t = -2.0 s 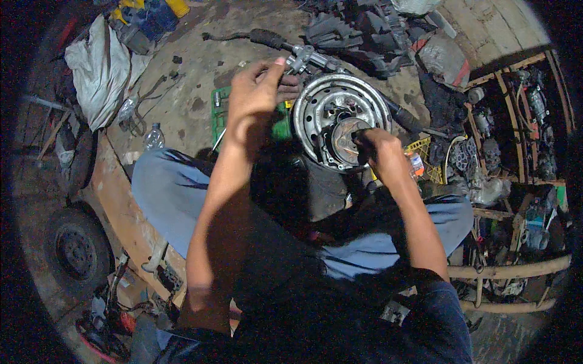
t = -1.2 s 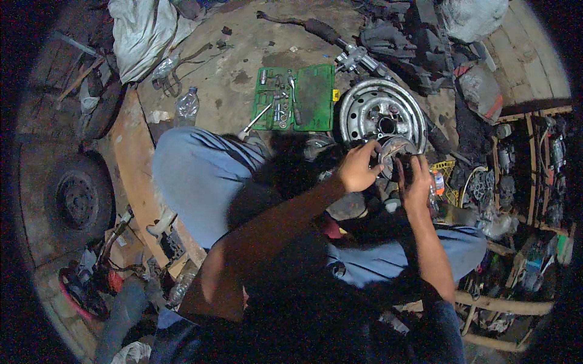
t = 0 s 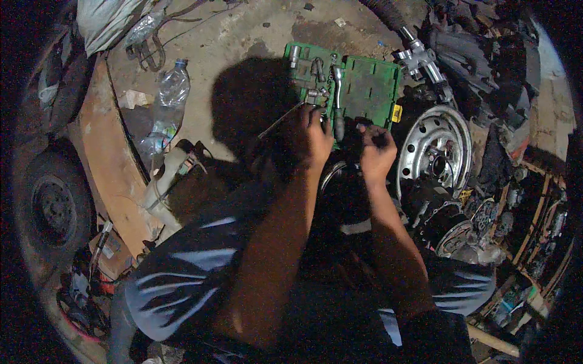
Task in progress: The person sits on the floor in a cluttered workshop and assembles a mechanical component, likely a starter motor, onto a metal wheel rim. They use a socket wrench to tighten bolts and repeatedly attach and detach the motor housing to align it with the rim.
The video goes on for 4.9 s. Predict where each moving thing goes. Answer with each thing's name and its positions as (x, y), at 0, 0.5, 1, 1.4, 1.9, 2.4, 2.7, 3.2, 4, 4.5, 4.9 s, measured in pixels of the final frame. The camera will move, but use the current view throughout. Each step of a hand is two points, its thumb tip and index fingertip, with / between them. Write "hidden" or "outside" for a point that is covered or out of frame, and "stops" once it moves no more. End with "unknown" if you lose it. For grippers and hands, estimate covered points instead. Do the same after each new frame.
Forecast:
chrome socket: (367, 132) (363, 109) (364, 103) (341, 99) hidden hidden hidden hidden hidden hidden hidden
chrome socket: hidden hidden hidden hidden hidden (318, 113) (315, 109) (351, 84) (539, 285) (536, 290) (537, 267)
left hand: (327, 121)/(321, 112) (327, 123)/(321, 111) (313, 123)/(315, 116) (317, 118)/(321, 111) (325, 122)/(322, 112) (319, 109)/(315, 108) (307, 102)/(308, 107) (347, 79)/(352, 86) unknown
right hand: (364, 130)/(368, 130) (361, 110)/(365, 110) (367, 104)/(371, 106) (348, 99)/(351, 98) (364, 97)/(365, 98) (351, 115)/(353, 114) (334, 119)/(337, 119) (376, 107)/(374, 103) (524, 290)/(549, 282) (524, 292)/(545, 291) (527, 277)/(549, 275)

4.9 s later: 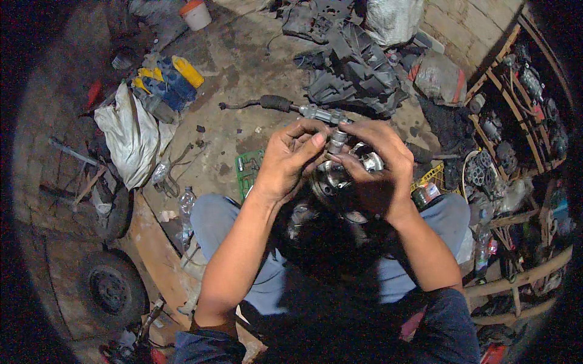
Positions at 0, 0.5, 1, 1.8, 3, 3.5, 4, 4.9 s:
left hand: (322, 138)/(322, 133) (327, 145)/(321, 130) (325, 144)/(322, 132) (333, 158)/(320, 134) (342, 160)/(321, 133) (340, 163)/(320, 139) (341, 158)/(320, 133) (339, 163)/(325, 134)
right hand: (342, 156)/(347, 125) (340, 155)/(345, 127) (338, 160)/(342, 129) (344, 159)/(345, 130) (339, 161)/(335, 130) (341, 163)/(335, 131) (338, 160)/(334, 128) (341, 161)/(339, 130)

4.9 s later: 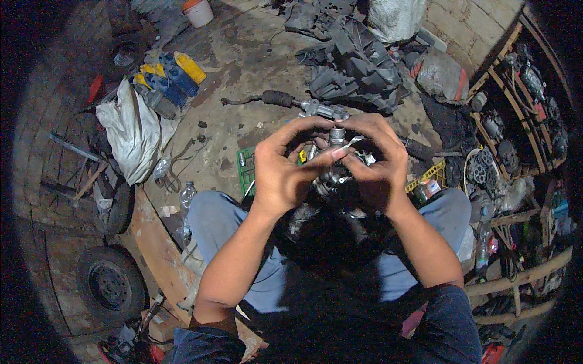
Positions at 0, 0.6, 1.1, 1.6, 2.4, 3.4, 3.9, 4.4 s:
chrome socket: (337, 137) (336, 132) (371, 181) (390, 189) (386, 186) (365, 197) hidden hidden
left hand: (342, 154)/(329, 125) (331, 142)/(328, 121) (344, 155)/(343, 153) (338, 178)/(343, 168) (343, 180)/(350, 169) (357, 195)/(350, 175) (355, 189)/(350, 175) (324, 194)/(319, 189)
right hand: (345, 152)/(343, 121) (352, 151)/(349, 119) (374, 182)/(375, 176) (398, 189)/(387, 178) (394, 182)/(384, 179) (369, 201)/(373, 196) (378, 207)/(374, 187) (342, 195)/(350, 188)

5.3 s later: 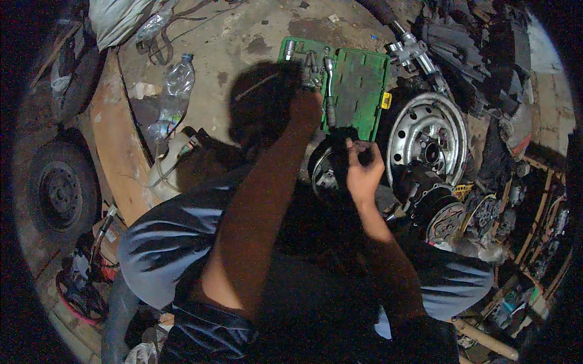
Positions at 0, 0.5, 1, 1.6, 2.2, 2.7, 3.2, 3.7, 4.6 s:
steel extension bar: (255, 86) (241, 63) stops
chrome socket: hidden hidden hidden (311, 73) (535, 232) (531, 286) (530, 267) (530, 268) (515, 249)
left hand: (315, 104)/(314, 101) (310, 101)/(309, 99) (310, 108)/(310, 106) (311, 73)/(311, 76) (533, 234)/(538, 209) (533, 300)/(542, 273) (525, 286)/(537, 248) (526, 285)/(536, 246) (520, 261)/(516, 241)
right hand: (351, 143)/(356, 148) (346, 137)/(352, 141) (333, 106)/(336, 110) (326, 103)/(327, 102) (520, 254)/(540, 234) (519, 289)/(531, 278) (521, 278)/(527, 262) (520, 279)/(530, 264) (522, 256)/(517, 242)

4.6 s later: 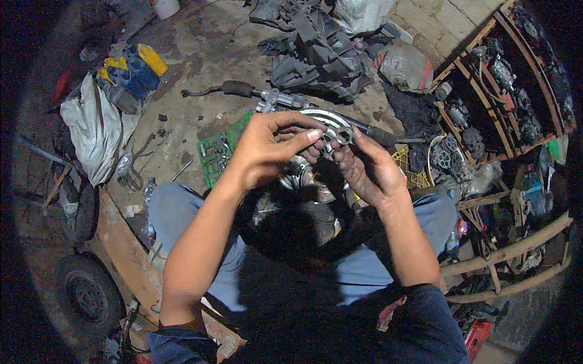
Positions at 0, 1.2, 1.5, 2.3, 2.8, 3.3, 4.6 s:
chrome socket: (344, 136) (330, 179) (330, 181) (330, 180) (327, 182) (326, 181) (394, 143)
left hand: (319, 135)/(318, 131) (321, 198)/(323, 155) (321, 197)/(321, 156) (321, 198)/(319, 158) (319, 200)/(319, 159) (320, 200)/(319, 160) (321, 186)/(325, 175)
right hand: (362, 132)/(342, 130) (332, 188)/(333, 179) (333, 186)/(335, 177) (328, 185)/(335, 177) (328, 186)/(331, 178) (326, 188)/(332, 178) (392, 145)/(394, 139)

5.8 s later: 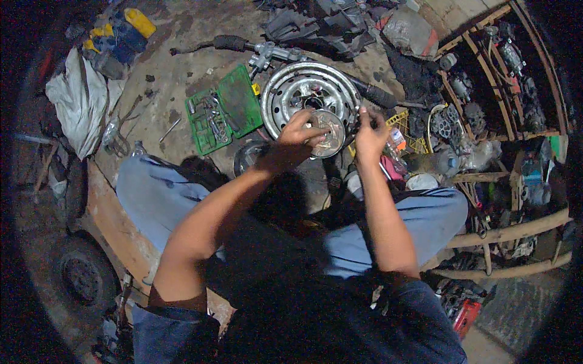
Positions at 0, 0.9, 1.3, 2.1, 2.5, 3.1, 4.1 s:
left hand: (323, 143)/(324, 128) (314, 142)/(321, 126) (304, 125)/(304, 116) (283, 111)/(286, 110) (290, 108)/(292, 106) (294, 108)/(295, 105) (304, 121)/(302, 120)
right hand: (363, 108)/(365, 109) (344, 114)/(343, 121) (342, 116)/(339, 120) (348, 114)/(342, 115) (356, 113)/(353, 115) (363, 121)/(355, 121) (362, 135)/(355, 137)

